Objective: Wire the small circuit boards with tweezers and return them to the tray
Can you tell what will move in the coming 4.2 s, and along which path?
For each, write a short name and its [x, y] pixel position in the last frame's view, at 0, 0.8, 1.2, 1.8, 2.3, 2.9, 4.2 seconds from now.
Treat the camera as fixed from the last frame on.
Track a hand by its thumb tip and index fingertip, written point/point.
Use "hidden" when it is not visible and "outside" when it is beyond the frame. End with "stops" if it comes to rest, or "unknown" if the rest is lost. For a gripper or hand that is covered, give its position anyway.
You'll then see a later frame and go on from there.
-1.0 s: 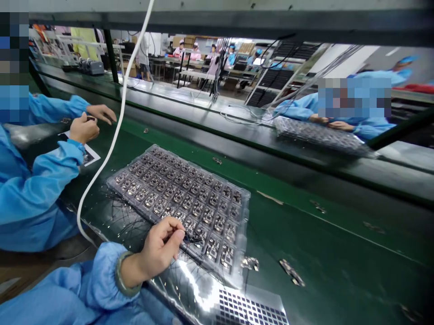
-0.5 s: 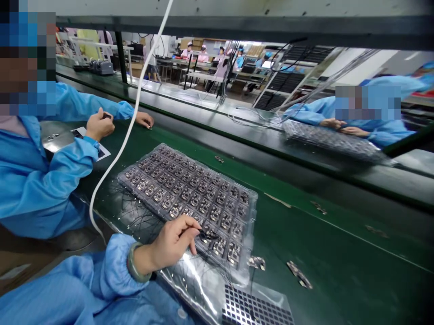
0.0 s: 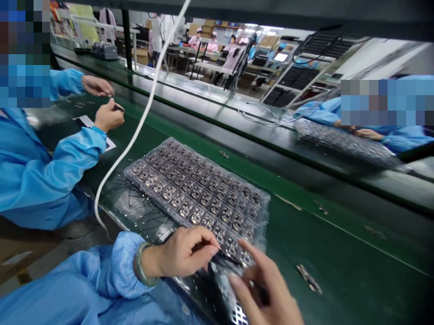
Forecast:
small circuit board: [270, 265] [270, 265] [270, 265] [270, 265] [270, 265] [318, 290] [231, 263]
black tweezers: hidden [252, 227] [255, 224] [309, 271] [289, 252] [295, 279] [260, 304]
thin black wire: [228, 256] [220, 253] [219, 250] [219, 249] [215, 246] [220, 250] [221, 263]
left hand: [215, 247]/[217, 250] [206, 242]/[213, 250] [205, 241]/[213, 246] [203, 240]/[211, 244] [203, 237]/[212, 240] [205, 241]/[213, 244] [217, 256]/[220, 258]

